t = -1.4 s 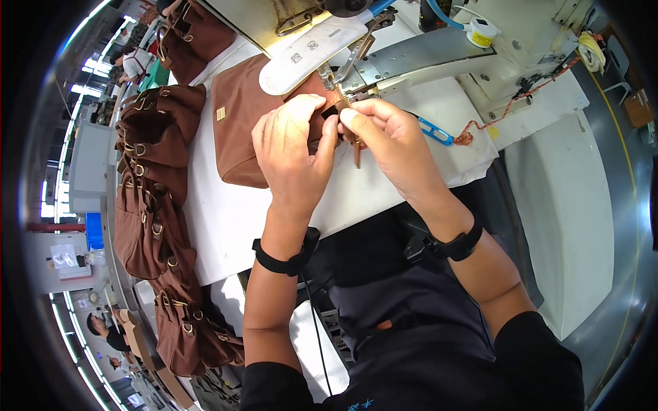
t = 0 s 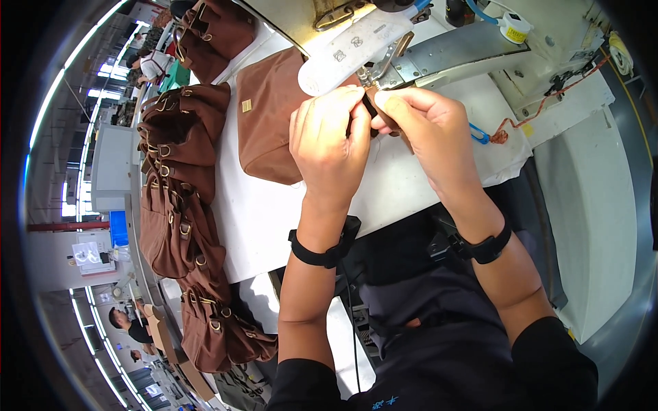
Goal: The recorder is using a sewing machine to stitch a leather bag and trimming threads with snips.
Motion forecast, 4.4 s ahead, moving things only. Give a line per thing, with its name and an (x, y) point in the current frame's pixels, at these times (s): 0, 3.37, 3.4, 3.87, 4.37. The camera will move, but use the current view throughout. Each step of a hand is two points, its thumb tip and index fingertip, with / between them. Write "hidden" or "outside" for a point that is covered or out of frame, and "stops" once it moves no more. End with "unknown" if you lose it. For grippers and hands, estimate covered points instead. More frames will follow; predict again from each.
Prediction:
brown leather bag: (283, 118) (325, 170) (329, 178) (344, 192) (362, 199)
left hand: (360, 107)/(360, 96) (336, 80)/(336, 73) (336, 86)/(334, 85) (339, 98)/(350, 100) (340, 109)/(350, 103)
right hand: (387, 91)/(376, 105) (389, 60)/(388, 70) (390, 60)/(388, 68) (408, 118)/(400, 95) (419, 53)/(403, 51)

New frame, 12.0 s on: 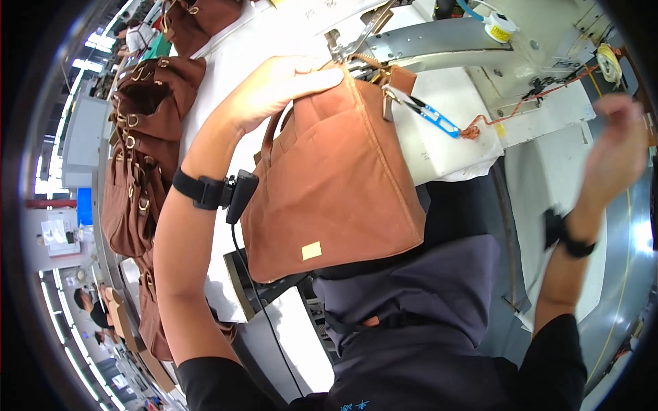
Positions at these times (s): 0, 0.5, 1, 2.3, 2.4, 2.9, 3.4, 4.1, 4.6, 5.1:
brown leather bag: (331, 180) (335, 185) (340, 182) (333, 169) (331, 165) (334, 164) (334, 168) (337, 182) (309, 220) (304, 233)
blue thread snips: (434, 116) (434, 116) (434, 116) (434, 116) (434, 116) (434, 116) (434, 116) (434, 116) (419, 97) (318, 141)
left hand: (331, 79)/(334, 88) (334, 92)/(336, 89) (334, 88)/(332, 88) (321, 64)/(323, 64) (316, 65)/(317, 69) (315, 53)/(326, 53) (317, 51)/(328, 68) (321, 74)/(328, 87) (269, 150)/(268, 166) (259, 166)/(266, 170)
right hand: (586, 102)/(567, 81) (371, 105)/(350, 94) (376, 95)/(361, 90) unknown

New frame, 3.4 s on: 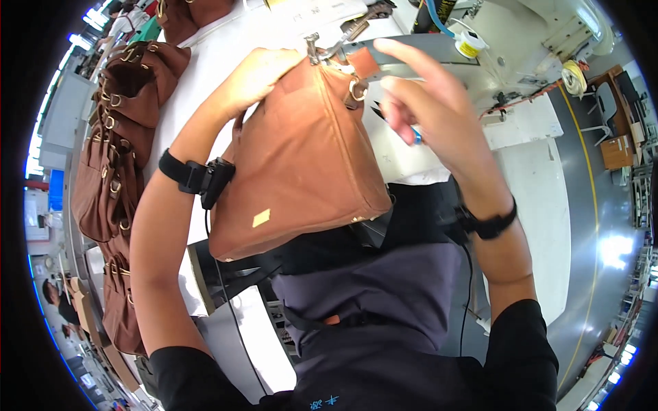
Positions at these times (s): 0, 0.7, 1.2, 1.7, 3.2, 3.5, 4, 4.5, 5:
brown leather bag: (300, 164) (302, 177) (273, 213) (268, 223) (269, 222) (270, 221) (274, 232) (296, 300) (328, 318)
blue thread snips: (406, 130) (406, 130) (387, 104) (289, 134) (309, 138) (306, 136) (304, 144) (323, 247) (254, 268)
left hand: (298, 53)/(305, 69) (298, 74)/(304, 88) (241, 142)/(238, 158) (232, 154)/(237, 160) (220, 163)/(227, 167) (219, 165)/(228, 166) (219, 182)/(227, 183) (249, 278)/(246, 257) (220, 300)/(222, 294)
right hand: (411, 86)/(395, 91) (412, 116)/(406, 111) (394, 112)/(386, 99) (281, 140)/(290, 137) (283, 130)/(299, 142) (274, 129)/(289, 138) (270, 135)/(282, 142) (285, 278)/(279, 245) (266, 304)/(247, 275)

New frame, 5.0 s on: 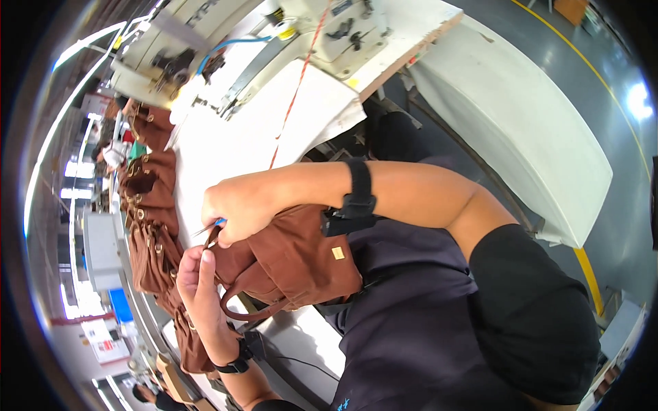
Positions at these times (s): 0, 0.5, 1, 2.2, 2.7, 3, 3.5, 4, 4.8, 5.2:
brown leather bag: (293, 257) (300, 236) (273, 231) (264, 240) (265, 239) (267, 238) stops
blue thread snips: (216, 224) (238, 206) (260, 187) (249, 208) stops
left hand: (204, 251)/(209, 251) (217, 222)/(222, 217) (229, 212)/(237, 205) (232, 220)/(237, 215) stops
right hand: (228, 244)/(220, 235) (235, 217)/(235, 201) (240, 202)/(243, 186) (251, 212)/(234, 202) (252, 212)/(234, 204) (253, 213)/(236, 203) (248, 208)/(232, 199) (255, 209)/(237, 201) stops

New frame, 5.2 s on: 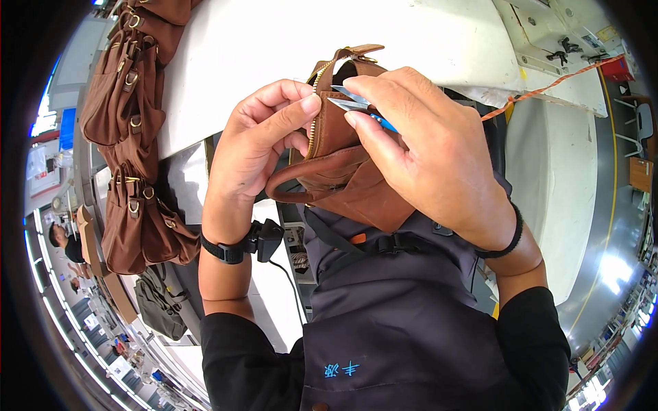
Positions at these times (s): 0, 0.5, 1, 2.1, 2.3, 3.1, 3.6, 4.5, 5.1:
brown leather bag: (354, 165) (355, 167) (356, 167) (359, 166) (360, 166) (362, 167) (375, 146) (381, 145) (389, 159)
blue thread snips: (370, 113) (359, 109) (365, 120) (373, 120) (370, 122) (372, 120) (434, 78) (453, 79) (425, 114)
right hand: (364, 119)/(357, 89) (363, 123)/(353, 96) (352, 123)/(352, 96) (353, 126)/(359, 102) (348, 126)/(354, 106) (353, 119)/(357, 104) (395, 79)/(414, 52) (415, 74)/(432, 53) (380, 121)/(409, 146)

